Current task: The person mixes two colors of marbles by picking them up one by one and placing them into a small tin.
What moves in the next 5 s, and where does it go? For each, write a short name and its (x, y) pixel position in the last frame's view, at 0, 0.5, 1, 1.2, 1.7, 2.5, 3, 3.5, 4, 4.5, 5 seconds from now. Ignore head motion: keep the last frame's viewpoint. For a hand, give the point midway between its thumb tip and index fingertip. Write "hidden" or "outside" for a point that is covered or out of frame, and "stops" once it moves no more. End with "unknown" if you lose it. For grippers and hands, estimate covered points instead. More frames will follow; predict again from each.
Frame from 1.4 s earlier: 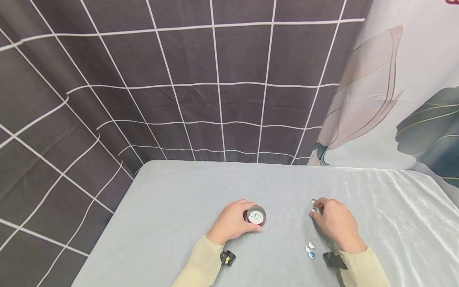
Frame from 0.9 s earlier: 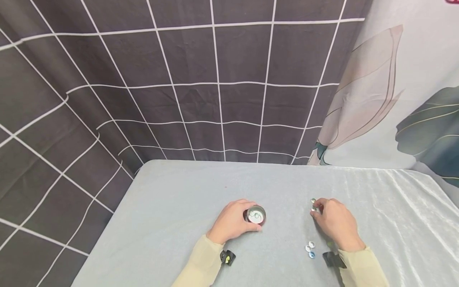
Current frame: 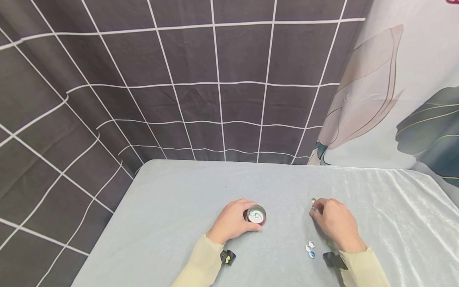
clear greenish glass marble: (314, 209) (311, 210) (307, 210) (306, 209) (303, 210) (297, 210) (293, 211) (288, 212) (284, 214) (278, 214) (271, 215)
right hand: (317, 212) (313, 213) (310, 213) (309, 213) (305, 213) (300, 214) (296, 214) (290, 216) (286, 216) (280, 217) (274, 217)

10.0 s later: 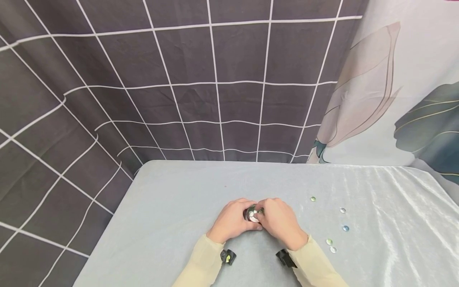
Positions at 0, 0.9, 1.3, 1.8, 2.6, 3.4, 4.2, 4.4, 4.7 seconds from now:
right hand: (259, 215) (267, 216) (275, 217) (281, 220) (294, 227) (302, 237) (309, 249) (311, 249) (312, 246)

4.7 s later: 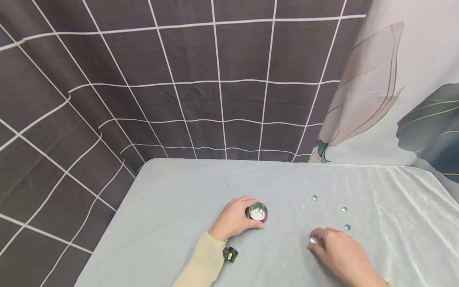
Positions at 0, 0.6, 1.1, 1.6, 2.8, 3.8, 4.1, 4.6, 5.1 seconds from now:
clear glass marble: (313, 240) (313, 241) (313, 240) (313, 240) (313, 239) (309, 235) (307, 233) (304, 230) (300, 228)
right hand: (314, 244) (318, 244) (317, 243) (317, 244) (317, 243) (313, 237) (310, 236) (306, 234) (303, 232)

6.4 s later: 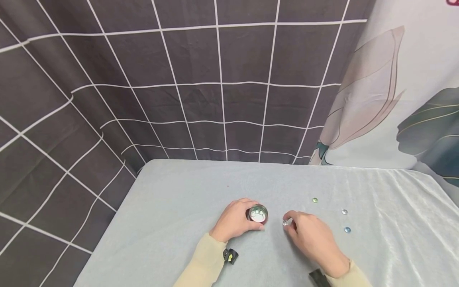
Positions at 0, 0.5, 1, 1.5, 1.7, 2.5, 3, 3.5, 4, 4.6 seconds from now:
clear glass marble: (286, 222) (279, 220) (274, 218) (269, 216) (268, 215) (263, 215) (261, 216) stops
right hand: (289, 226) (282, 222) (277, 220) (271, 217) (270, 217) (265, 217) stops

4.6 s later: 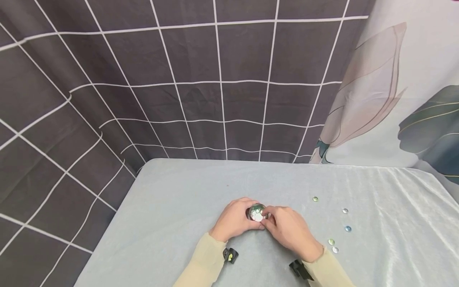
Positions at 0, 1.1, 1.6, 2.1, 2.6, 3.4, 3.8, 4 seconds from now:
right hand: (265, 220) (284, 215) (294, 210) (304, 211) (311, 215) (318, 226) (323, 230) (326, 232)

